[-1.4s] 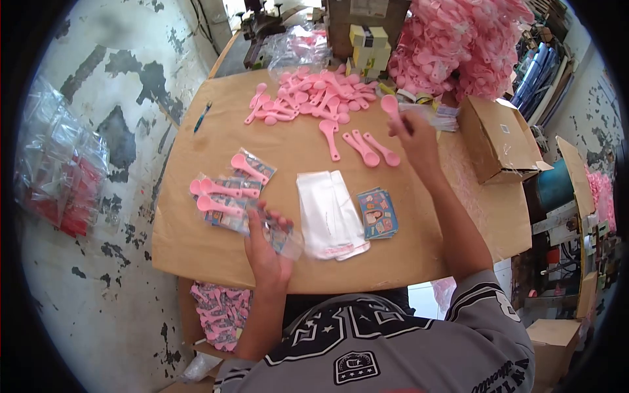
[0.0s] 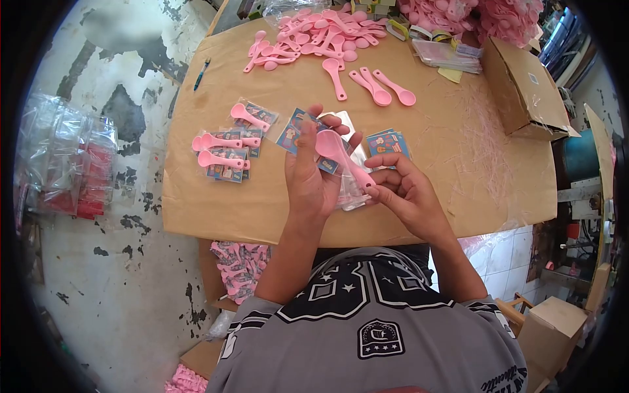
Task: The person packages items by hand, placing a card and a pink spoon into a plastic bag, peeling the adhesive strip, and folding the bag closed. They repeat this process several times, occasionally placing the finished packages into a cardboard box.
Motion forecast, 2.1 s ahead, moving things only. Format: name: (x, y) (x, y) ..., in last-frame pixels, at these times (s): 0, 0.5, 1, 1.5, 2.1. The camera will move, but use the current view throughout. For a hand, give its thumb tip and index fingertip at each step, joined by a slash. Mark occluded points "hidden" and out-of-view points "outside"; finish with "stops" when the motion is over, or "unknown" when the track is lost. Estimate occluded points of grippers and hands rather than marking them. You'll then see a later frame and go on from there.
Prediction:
pink plastic spoon: (344, 158) (329, 154) (320, 142) (362, 164) hidden
clear plastic bag with printed card: (318, 149) (324, 159) (328, 160) (369, 188) (363, 189)
left hand: (301, 125)/(318, 108) (321, 132)/(332, 116) (313, 130)/(340, 118) (327, 137)/(352, 126) (372, 171)/(358, 128)
right hand: (373, 184)/(369, 174) (364, 186)/(369, 176) (390, 187)/(390, 155) (379, 180)/(369, 166) (399, 149)/(404, 126)

